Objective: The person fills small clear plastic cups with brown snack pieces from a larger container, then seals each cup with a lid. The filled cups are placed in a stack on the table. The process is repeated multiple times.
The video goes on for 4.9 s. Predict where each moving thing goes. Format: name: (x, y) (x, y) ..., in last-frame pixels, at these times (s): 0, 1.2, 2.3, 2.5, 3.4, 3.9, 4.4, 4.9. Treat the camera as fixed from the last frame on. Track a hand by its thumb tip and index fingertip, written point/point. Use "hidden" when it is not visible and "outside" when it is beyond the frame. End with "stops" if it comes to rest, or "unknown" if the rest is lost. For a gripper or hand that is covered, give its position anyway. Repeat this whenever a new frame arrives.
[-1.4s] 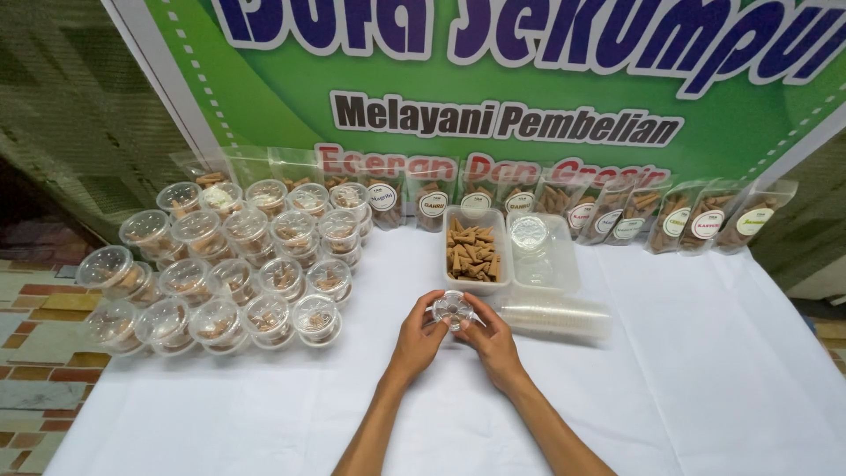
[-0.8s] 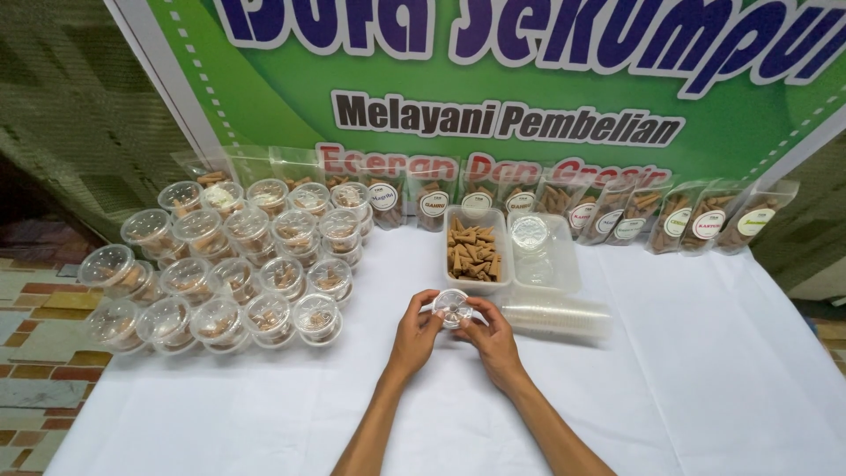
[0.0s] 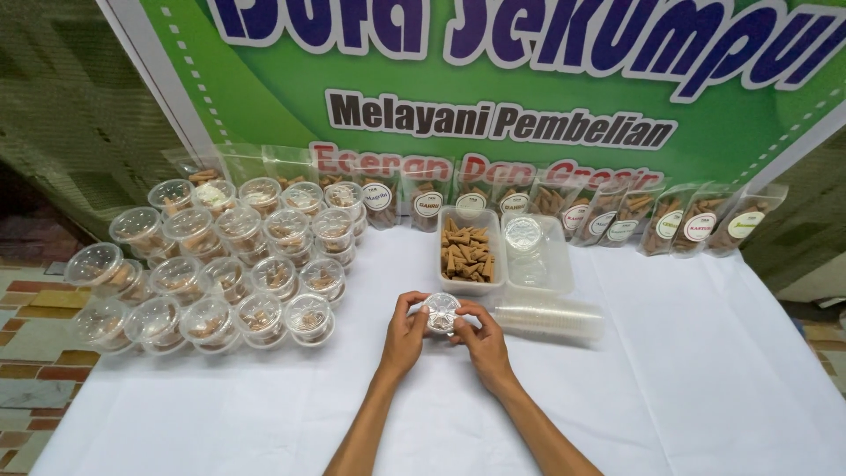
clear lidded cup of brown snacks: (442, 313) (445, 316) (445, 322) (445, 317) (164, 267) (153, 264) (162, 264) (162, 264)
left hand: (426, 308)/(430, 296) (433, 314)/(433, 298) (432, 307)/(441, 298) (438, 310)/(434, 298) (175, 279)/(140, 264) (165, 274)/(140, 263) (198, 287)/(169, 272) (474, 333)/(477, 319)
right hand: (457, 316)/(456, 310) (452, 325)/(456, 309) (458, 321)/(454, 306) (458, 322)/(458, 303) (174, 283)/(176, 256) (166, 280)/(160, 255) (221, 281)/(210, 254) (478, 331)/(470, 316)

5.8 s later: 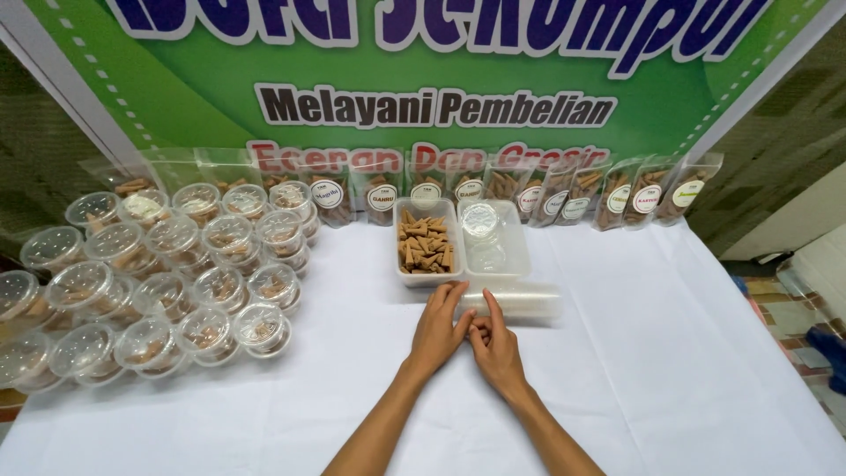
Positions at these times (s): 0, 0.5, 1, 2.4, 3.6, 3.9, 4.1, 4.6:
stack of empty clear cups: (509, 303) (503, 303) (489, 300) (478, 302) (482, 303) stops
left hand: (471, 312)/(467, 284) (472, 310)/(467, 285) (455, 313)/(450, 288) (426, 313)/(422, 287) (415, 320)/(401, 285) stops
right hand: (475, 331)/(485, 292) (519, 312)/(542, 289) (510, 312)/(536, 285) (459, 339)/(466, 297) (455, 324)/(452, 301) (435, 265)/(430, 253) (428, 251)/(428, 241) (427, 250)/(426, 244)

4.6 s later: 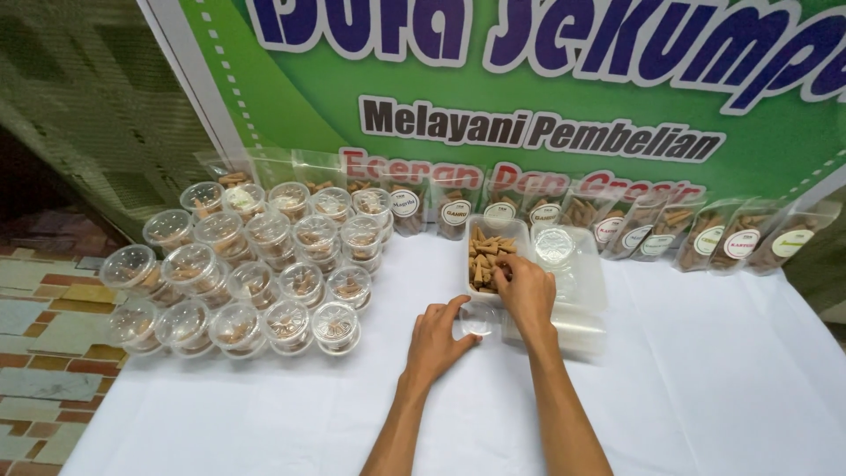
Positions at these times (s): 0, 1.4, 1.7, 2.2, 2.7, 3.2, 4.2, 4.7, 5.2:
brown cone snack pieces: (497, 271) hidden hidden hidden hidden hidden (466, 319) stops
right hand: (498, 270)/(498, 265) (471, 327)/(468, 326) (471, 327)/(471, 326) (471, 324)/(466, 320) (464, 282)/(468, 271) (458, 284)/(467, 272) (469, 286)/(467, 270) (479, 311)/(472, 308) (482, 317)/(471, 317)

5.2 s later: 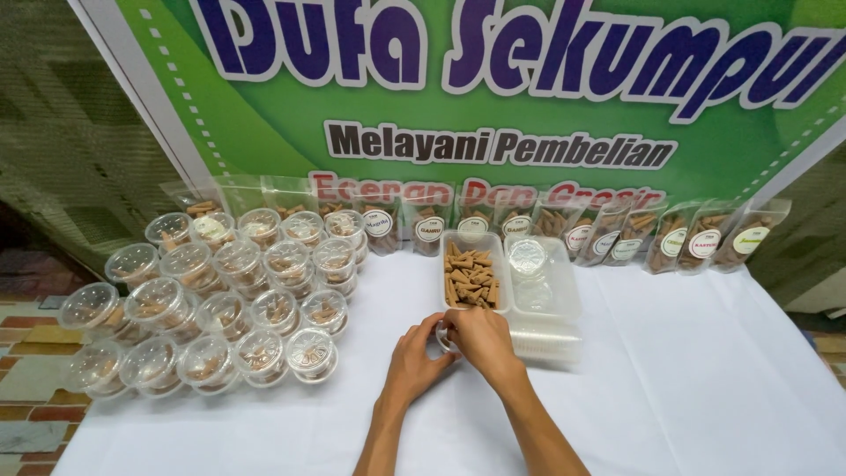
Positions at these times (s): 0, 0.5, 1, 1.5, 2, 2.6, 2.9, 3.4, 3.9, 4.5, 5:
right hand: (461, 332)/(450, 333) (462, 331)/(449, 333) (458, 330)/(447, 331) (457, 330)/(447, 329) (486, 286)/(483, 272) (477, 288)/(471, 283) stops

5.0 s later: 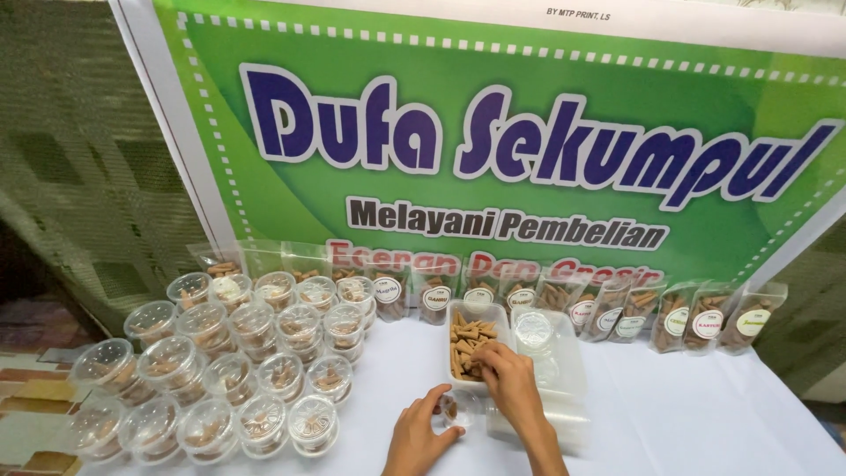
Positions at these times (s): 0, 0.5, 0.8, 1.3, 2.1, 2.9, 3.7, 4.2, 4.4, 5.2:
right hand: (482, 367)/(473, 360) (486, 404)/(475, 406) (477, 406)/(472, 416) (471, 413)/(463, 417) (475, 414)/(468, 422) (468, 374)/(461, 369) (465, 375)/(459, 373) (471, 374)/(461, 367) (465, 409)/(455, 409) (471, 426)/(469, 427)

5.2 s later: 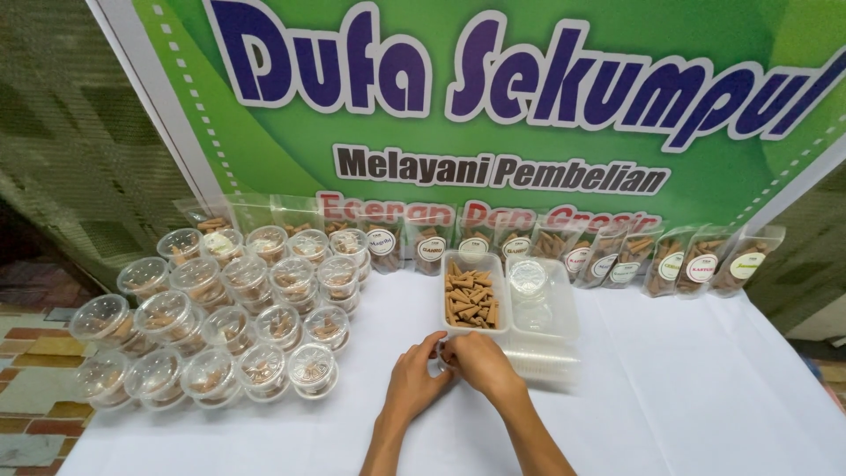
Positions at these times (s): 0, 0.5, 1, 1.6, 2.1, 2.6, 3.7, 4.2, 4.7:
clear round plastic lid: hidden hidden hidden hidden (534, 316) (532, 317) (430, 372) (437, 379) (438, 382)
left hand: (449, 373)/(446, 335) (449, 372)/(446, 335) (450, 372)/(447, 336) (459, 375)/(448, 337) (459, 375)/(448, 338) (460, 375)/(448, 338) (418, 365)/(408, 347) (427, 370)/(423, 357) (425, 369)/(429, 365)
right hand: (466, 368)/(464, 368) (464, 365)/(451, 363) (463, 364)/(450, 363) (500, 334)/(488, 328) (540, 320)/(535, 310) (541, 319)/(533, 314) (444, 392)/(436, 387) (450, 385)/(451, 371) (455, 380)/(456, 361)

